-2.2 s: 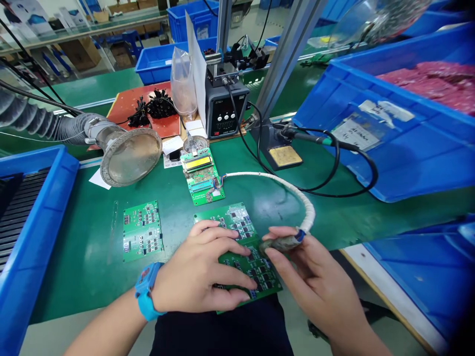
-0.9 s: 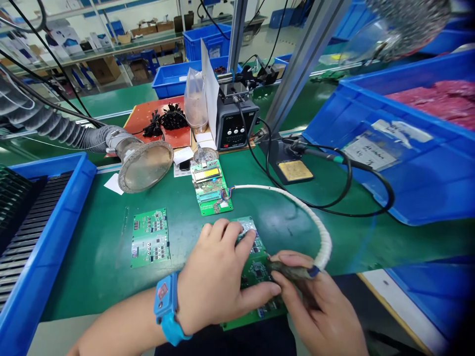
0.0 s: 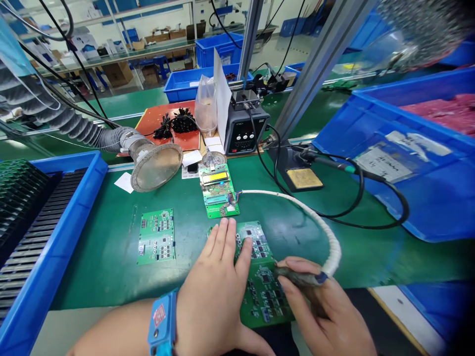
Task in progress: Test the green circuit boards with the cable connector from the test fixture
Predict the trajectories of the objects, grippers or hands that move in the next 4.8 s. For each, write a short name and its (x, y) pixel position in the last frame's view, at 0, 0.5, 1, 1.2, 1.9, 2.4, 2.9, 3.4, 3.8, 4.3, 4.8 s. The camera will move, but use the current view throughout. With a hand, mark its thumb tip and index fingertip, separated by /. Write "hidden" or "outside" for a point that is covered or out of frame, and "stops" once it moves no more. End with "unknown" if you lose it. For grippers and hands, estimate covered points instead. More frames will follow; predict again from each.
test connector on white-wrapped cable: (301, 277) (302, 278) (300, 234) (284, 229) (273, 225) (274, 226) (272, 226) (271, 223) (271, 224) (271, 224) (286, 231)
green circuit board panel: (251, 275) (251, 276) (174, 256) (162, 244) (157, 239) stops
left hand: outside/(251, 240) (281, 355)/(249, 239) (177, 299)/(177, 218) (159, 274)/(161, 218) (216, 297)/(215, 236) (240, 302)/(251, 255) (243, 309)/(248, 257) (256, 334)/(262, 279) (261, 332)/(263, 312) (259, 337)/(256, 268) (259, 331)/(256, 268)
right hand: (284, 278)/(283, 266) (284, 278)/(283, 266) (292, 236)/(293, 224) (274, 230)/(274, 218) (265, 228)/(263, 215) (260, 228)/(261, 223) (259, 227)/(260, 221) (257, 227)/(259, 220) (258, 227)/(260, 220) (258, 228)/(260, 220) (273, 237)/(275, 224)

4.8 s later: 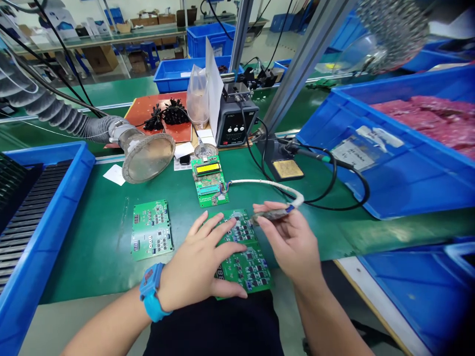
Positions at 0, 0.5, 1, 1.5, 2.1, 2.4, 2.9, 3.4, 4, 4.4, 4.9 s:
test connector on white-wrapped cable: (273, 214) (280, 244) (276, 247) (279, 247) (279, 247) (278, 248) (279, 248) (279, 248) (293, 241) (263, 208) (256, 208)
green circuit board panel: (237, 251) (237, 251) (237, 251) (237, 251) (237, 251) (237, 251) (237, 251) (237, 251) (231, 250) (154, 232) (154, 228)
right hand: (262, 220)/(263, 209) (266, 249)/(265, 238) (263, 250)/(262, 242) (263, 248)/(263, 243) (266, 251)/(264, 242) (266, 251)/(265, 242) (266, 252)/(264, 243) (265, 250)/(264, 242) (277, 239)/(276, 230) (251, 210)/(252, 202) (247, 211)/(246, 203)

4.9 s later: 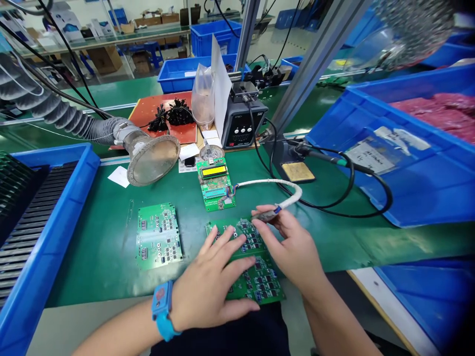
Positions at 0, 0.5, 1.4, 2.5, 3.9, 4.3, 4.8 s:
test connector on white-wrapped cable: (266, 216) (266, 213) (264, 211) (263, 212) (265, 212) (287, 251) (285, 252)
left hand: (259, 317)/(255, 263) (257, 303)/(255, 275) (252, 302)/(252, 278) (252, 299)/(258, 292) (250, 303)/(246, 242) stops
right hand: (256, 219)/(256, 210) (254, 218)/(255, 211) (252, 215)/(253, 210) (253, 215)/(253, 210) (255, 216)/(255, 209) (275, 254)/(273, 245) (272, 257)/(270, 248)

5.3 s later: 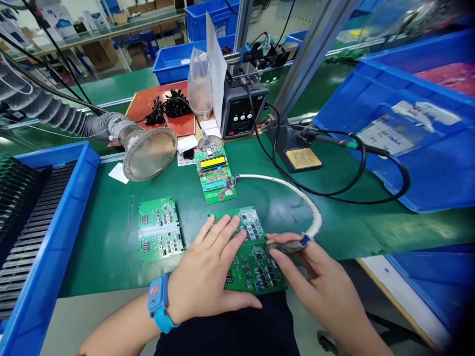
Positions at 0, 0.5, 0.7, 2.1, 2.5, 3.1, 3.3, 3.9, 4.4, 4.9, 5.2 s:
test connector on white-wrapped cable: (289, 245) (289, 246) (289, 246) (291, 249) (302, 225) (265, 207) (265, 210) stops
green circuit board panel: (246, 250) (246, 250) (246, 250) (246, 250) (229, 253) (159, 230) stops
left hand: (260, 311)/(248, 233) (259, 318)/(246, 228) (261, 325)/(245, 229) (262, 318)/(245, 228) (237, 320)/(233, 226) (162, 261)/(166, 213) (175, 258)/(170, 210) (247, 287)/(243, 243) (253, 298)/(261, 282) (252, 299)/(252, 260) (253, 305)/(245, 235)
right hand: (273, 249)/(272, 240) (274, 250)/(272, 240) (274, 249)/(272, 240) (275, 251)/(273, 241) (284, 225)/(285, 217) (255, 211)/(254, 203) (254, 214)/(254, 207) stops

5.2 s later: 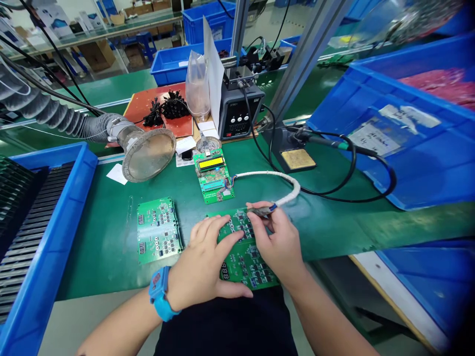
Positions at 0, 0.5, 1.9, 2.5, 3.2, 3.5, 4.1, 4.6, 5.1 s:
test connector on white-wrapped cable: (262, 211) hidden (284, 248) (278, 244) (279, 246) (281, 246) (280, 248) (282, 249) (284, 246)
left hand: (251, 300)/(243, 233) (253, 303)/(237, 224) (254, 303)/(238, 226) (255, 305)/(238, 226) (255, 306)/(237, 226) (258, 313)/(237, 226) (225, 256)/(234, 227) (221, 255)/(235, 227) (267, 309)/(238, 226)

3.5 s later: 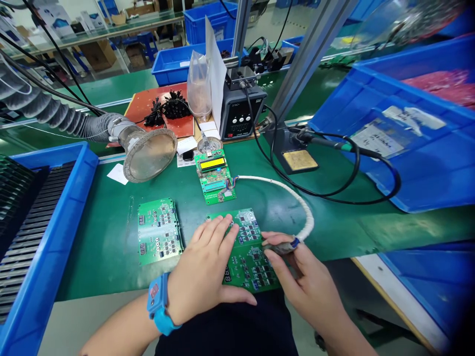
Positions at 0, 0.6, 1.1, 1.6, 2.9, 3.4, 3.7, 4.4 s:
test connector on white-wrapped cable: (282, 248) (281, 251) (283, 252) (285, 248) (265, 211) (264, 209) (262, 212) (263, 213)
left hand: (260, 316)/(238, 228) (226, 258)/(235, 229) (222, 257)/(236, 229) (269, 312)/(239, 228) (247, 293)/(235, 231) (258, 283)/(261, 276) (262, 296)/(260, 287) (261, 307)/(247, 249)
right hand: (269, 250)/(266, 245) (279, 257)/(272, 248) (279, 258)/(272, 249) (273, 254)/(269, 246) (255, 214)/(253, 207) (257, 214)/(252, 211) (256, 216)/(251, 212) (255, 217)/(253, 211)

